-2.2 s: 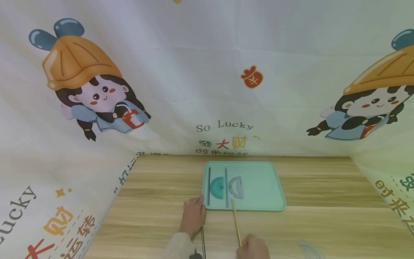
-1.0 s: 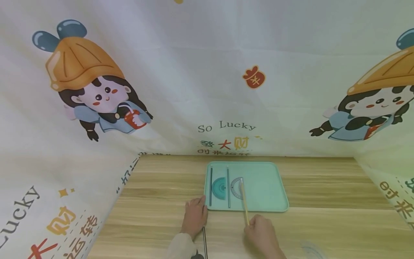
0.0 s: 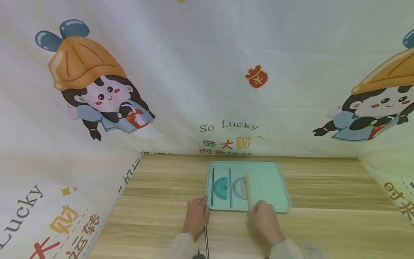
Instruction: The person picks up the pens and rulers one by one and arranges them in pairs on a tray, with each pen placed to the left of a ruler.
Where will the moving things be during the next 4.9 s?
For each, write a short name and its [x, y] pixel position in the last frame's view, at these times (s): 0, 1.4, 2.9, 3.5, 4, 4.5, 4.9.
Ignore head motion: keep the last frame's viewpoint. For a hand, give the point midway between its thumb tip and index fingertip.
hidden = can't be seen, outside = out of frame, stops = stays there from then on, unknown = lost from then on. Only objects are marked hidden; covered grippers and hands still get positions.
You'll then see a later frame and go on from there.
right hand: [246, 209] [247, 199] [244, 196] stops

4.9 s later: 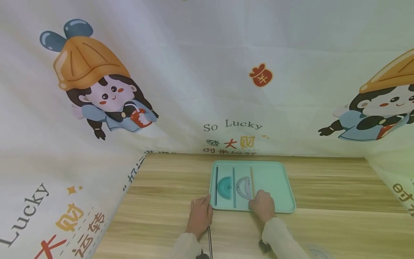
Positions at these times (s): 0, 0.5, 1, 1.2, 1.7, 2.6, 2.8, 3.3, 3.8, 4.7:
right hand: [247, 197] [247, 197] [247, 196] [248, 196] [248, 197] [252, 200] [252, 202] [260, 214] [264, 222] [281, 230]

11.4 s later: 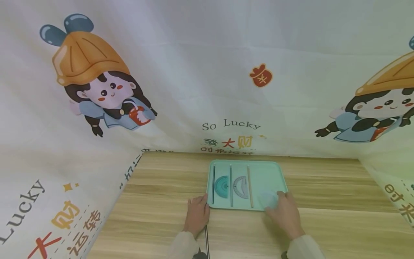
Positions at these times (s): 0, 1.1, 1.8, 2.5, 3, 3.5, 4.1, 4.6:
clear light blue protractor: [269, 201] [262, 186] stops
right hand: [264, 196] [252, 185] [251, 186] [250, 189] [251, 189] [253, 185] [256, 188] [248, 201]

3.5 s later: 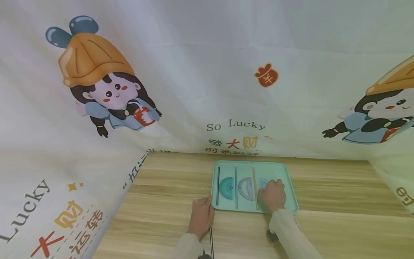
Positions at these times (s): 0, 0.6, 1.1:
right hand: [258, 187] [261, 189] [253, 202]

